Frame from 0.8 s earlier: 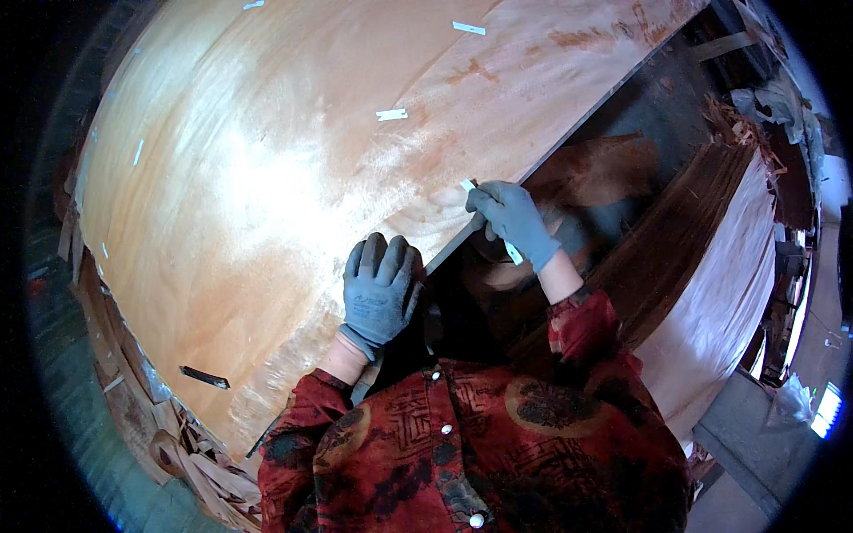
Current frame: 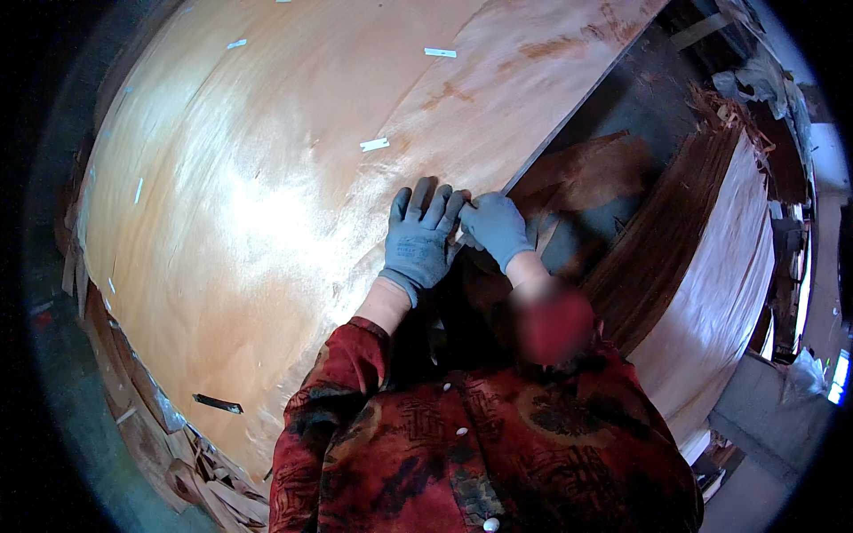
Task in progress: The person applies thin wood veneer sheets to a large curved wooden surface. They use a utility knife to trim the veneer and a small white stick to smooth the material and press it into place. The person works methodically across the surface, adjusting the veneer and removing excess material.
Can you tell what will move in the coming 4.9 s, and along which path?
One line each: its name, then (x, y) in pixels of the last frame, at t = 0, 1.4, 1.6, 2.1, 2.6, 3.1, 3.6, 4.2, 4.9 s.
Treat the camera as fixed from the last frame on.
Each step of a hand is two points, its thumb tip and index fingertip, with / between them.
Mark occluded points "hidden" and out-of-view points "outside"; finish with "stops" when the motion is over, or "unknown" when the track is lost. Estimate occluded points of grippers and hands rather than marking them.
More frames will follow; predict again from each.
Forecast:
white paper tape strip: hidden (460, 302) (445, 301) (352, 278) (336, 286) stops
left hand: (458, 235)/(465, 192) (466, 240)/(483, 209) (402, 329)/(410, 306) (358, 342)/(335, 332) (353, 341)/(330, 329) (351, 345)/(332, 325) (323, 388)/(301, 376) (275, 428)/(243, 427) (240, 465)/(217, 474)
right hand: (462, 203)/(473, 218) (464, 280)/(461, 293) (451, 290)/(447, 298) (367, 279)/(375, 279) (344, 281)/(371, 284) (362, 252)/(376, 225) (332, 233)/(312, 202) (323, 229)/(307, 197) (262, 416)/(237, 397)

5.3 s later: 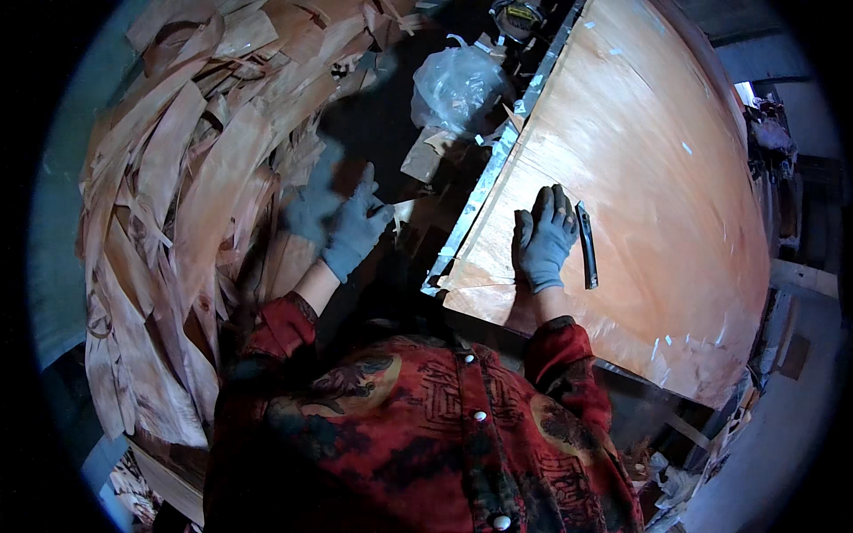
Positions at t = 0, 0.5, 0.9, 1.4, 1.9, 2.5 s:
white paper tape strip: hidden hidden (486, 143) (486, 143) (488, 140) (474, 131)
left hand: (390, 208)/(368, 165) (428, 169)/(415, 127) (482, 124)/(484, 87) (494, 147)/(502, 112) (492, 139)/(509, 103) (466, 123)/(473, 82)
right hand: (523, 212)/(551, 188) (525, 208)/(552, 184) (530, 219)/(559, 199) (529, 221)/(556, 202) (527, 215)/(556, 197) (505, 159)/(510, 149)

